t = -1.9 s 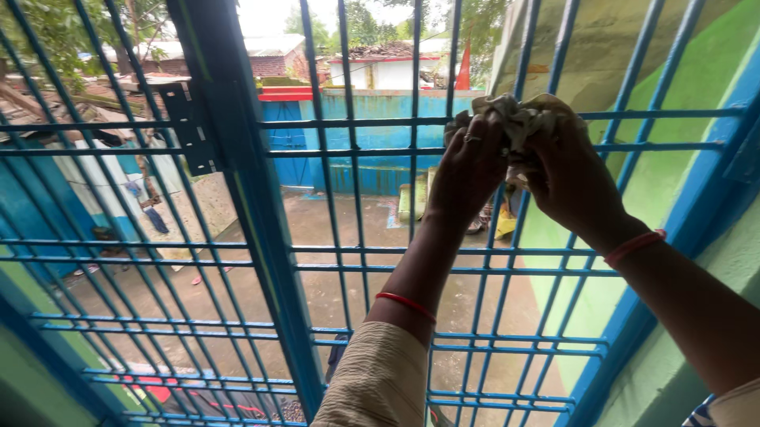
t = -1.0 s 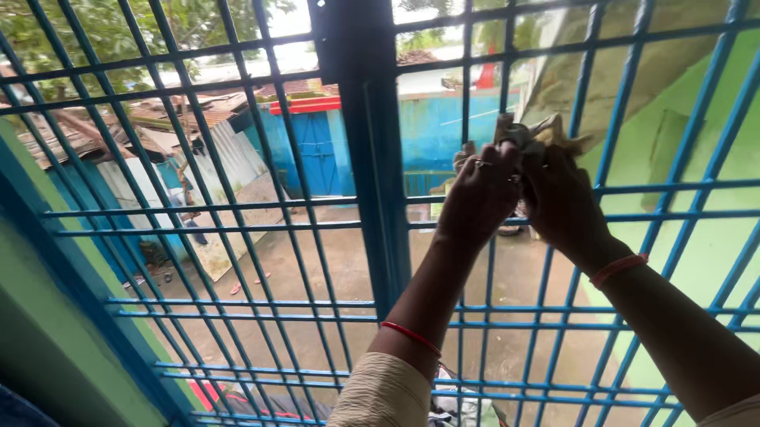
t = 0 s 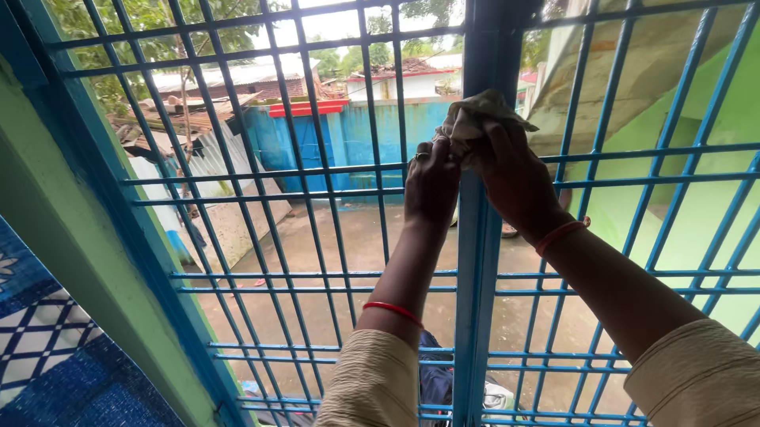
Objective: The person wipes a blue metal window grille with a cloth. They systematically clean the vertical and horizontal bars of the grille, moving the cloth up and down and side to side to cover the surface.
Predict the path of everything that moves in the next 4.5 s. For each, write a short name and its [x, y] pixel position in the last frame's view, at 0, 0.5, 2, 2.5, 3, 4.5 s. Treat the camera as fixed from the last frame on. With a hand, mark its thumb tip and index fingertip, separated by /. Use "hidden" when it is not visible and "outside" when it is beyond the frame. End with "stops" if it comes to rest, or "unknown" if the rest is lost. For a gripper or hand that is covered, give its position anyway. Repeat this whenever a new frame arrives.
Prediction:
beige cleaning cloth: [480, 121] [483, 126] [453, 133] [468, 133] [471, 134] [473, 126]
left hand: [447, 162]/[447, 148] [458, 159]/[462, 141] [439, 165]/[440, 150] [457, 164]/[461, 150] [459, 166]/[460, 157] [466, 155]/[467, 140]
right hand: [475, 158]/[470, 135] [485, 153]/[486, 139] [467, 150]/[466, 143] [485, 147]/[483, 143] [483, 153]/[480, 145] [470, 150]/[466, 127]

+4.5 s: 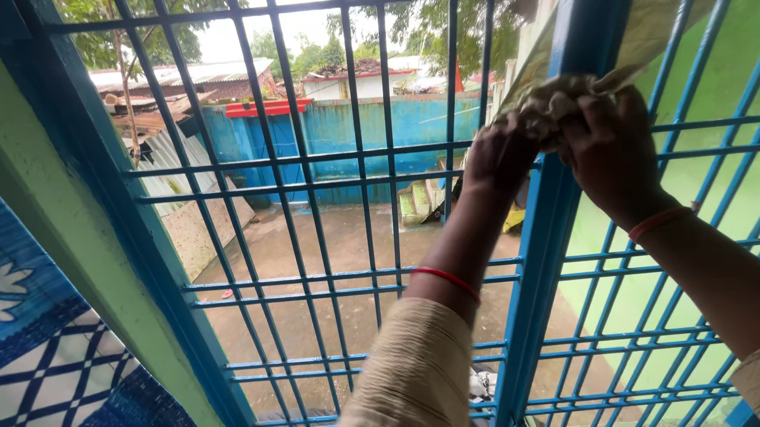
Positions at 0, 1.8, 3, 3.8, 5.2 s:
beige cleaning cloth: [550, 107] hidden hidden [527, 17] [443, 59]
left hand: [528, 142]/[527, 127] [520, 11]/[510, 3] [508, 8]/[496, 14] [513, 41]/[515, 31] [448, 78]/[435, 47]
right hand: [557, 132]/[558, 106] [563, 27]/[568, 27] [537, 21]/[543, 32] [562, 58]/[562, 44] [477, 95]/[460, 82]

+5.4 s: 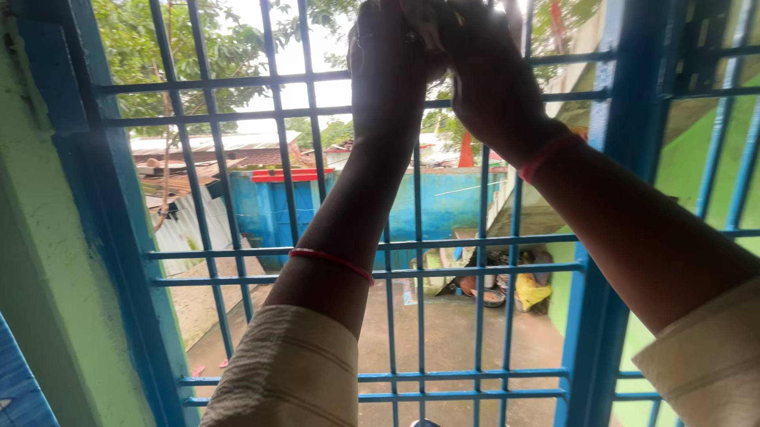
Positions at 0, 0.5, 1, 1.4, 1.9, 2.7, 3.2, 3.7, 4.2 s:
beige cleaning cloth: [423, 24] [398, 53] [404, 20] [391, 15] [359, 25] [305, 57] [260, 16] [268, 42] [250, 41]
left hand: [440, 48]/[421, 21] [381, 61]/[393, 51] [385, 29]/[387, 16] [390, 64]/[389, 60] [355, 54]/[356, 41] [282, 86]/[287, 77] [241, 47]/[265, 35] [251, 72]/[256, 68] [226, 85]/[228, 63]
right hand: [461, 55]/[432, 26] [447, 70]/[411, 45] [441, 44]/[421, 16] [419, 54]/[398, 15] [404, 57]/[355, 17] [328, 76]/[310, 80] [258, 36]/[216, 10] [282, 60]/[253, 44] [259, 60]/[240, 36]

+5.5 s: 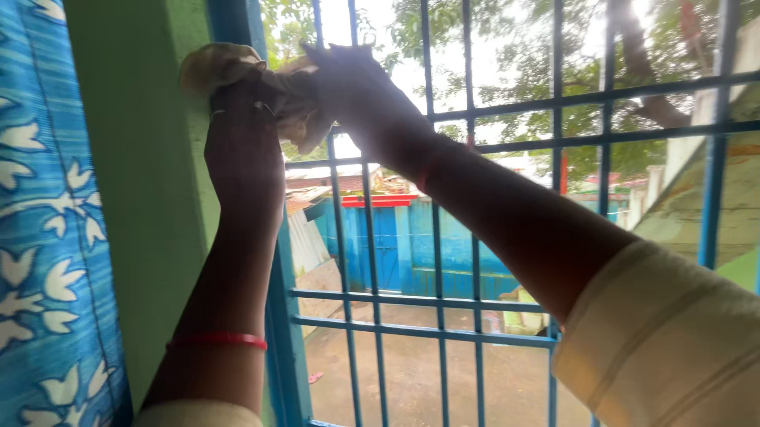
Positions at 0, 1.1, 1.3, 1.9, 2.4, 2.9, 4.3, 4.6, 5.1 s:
beige cleaning cloth: [283, 93] [290, 216] [296, 250] [300, 277] [351, 283] [434, 281] [687, 314] [632, 314] [543, 314]
left hand: [266, 108]/[271, 95] [286, 234]/[290, 228] [287, 271]/[292, 260] [285, 291]/[294, 275] [334, 296]/[346, 280] [421, 300]/[423, 280] [640, 315]/[659, 282] [602, 323]/[615, 300] [506, 320]/[519, 296]
right hand: [321, 107]/[292, 73] [314, 217]/[317, 206] [322, 259]/[315, 245] [337, 298]/[321, 280] [392, 299]/[376, 285] [483, 305]/[468, 285] [724, 347]/[692, 303] [677, 349]/[650, 318] [580, 349]/[554, 310]

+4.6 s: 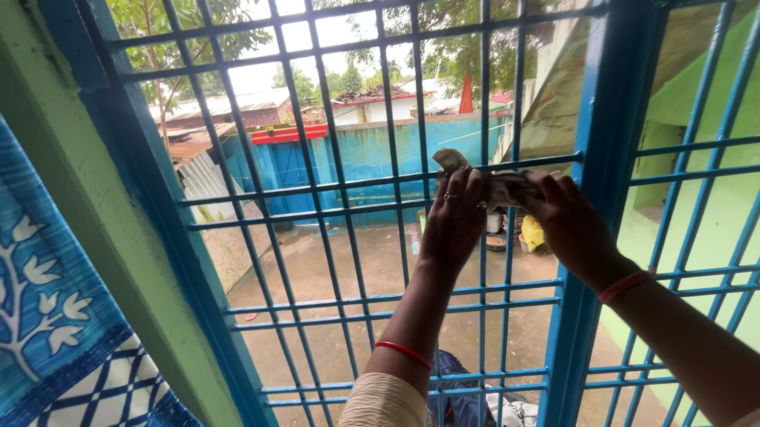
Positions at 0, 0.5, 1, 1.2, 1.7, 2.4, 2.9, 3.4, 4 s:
beige cleaning cloth: [499, 186] [430, 198] [364, 206] [344, 207] [267, 222] [198, 235] [215, 240] [302, 225] [408, 210]
left hand: [478, 198]/[484, 175] [403, 211]/[409, 185] [342, 222]/[338, 201] [323, 220]/[320, 202] [250, 239]/[248, 216] [178, 261]/[180, 238] [194, 254]/[200, 233] [279, 243]/[278, 217] [385, 223]/[381, 200]
right hand: [532, 208]/[513, 187] [462, 221]/[437, 191] [399, 216]/[373, 195] [383, 221]/[357, 202] [303, 235]/[282, 214] [229, 248]/[214, 227] [253, 251]/[240, 233] [337, 236]/[320, 220] [444, 229]/[428, 209]

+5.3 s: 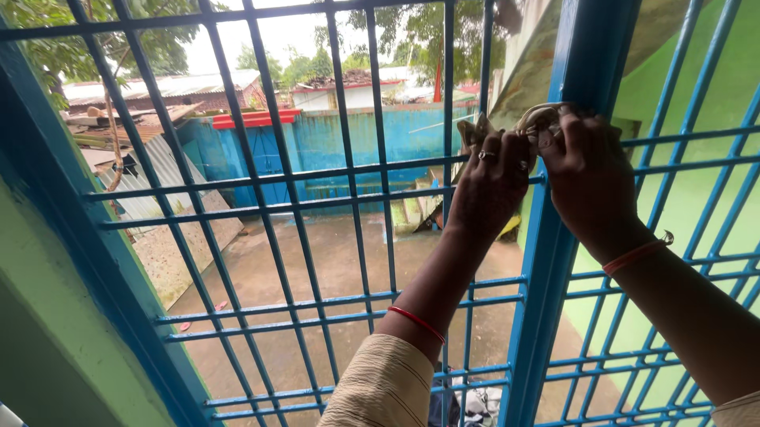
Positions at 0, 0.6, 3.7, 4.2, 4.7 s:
beige cleaning cloth: [534, 125] [560, 65] outside outside outside
left hand: [513, 166]/[519, 138] [546, 102]/[548, 77] outside outside outside
right hand: [553, 144]/[547, 126] [577, 65]/[587, 54] outside outside outside

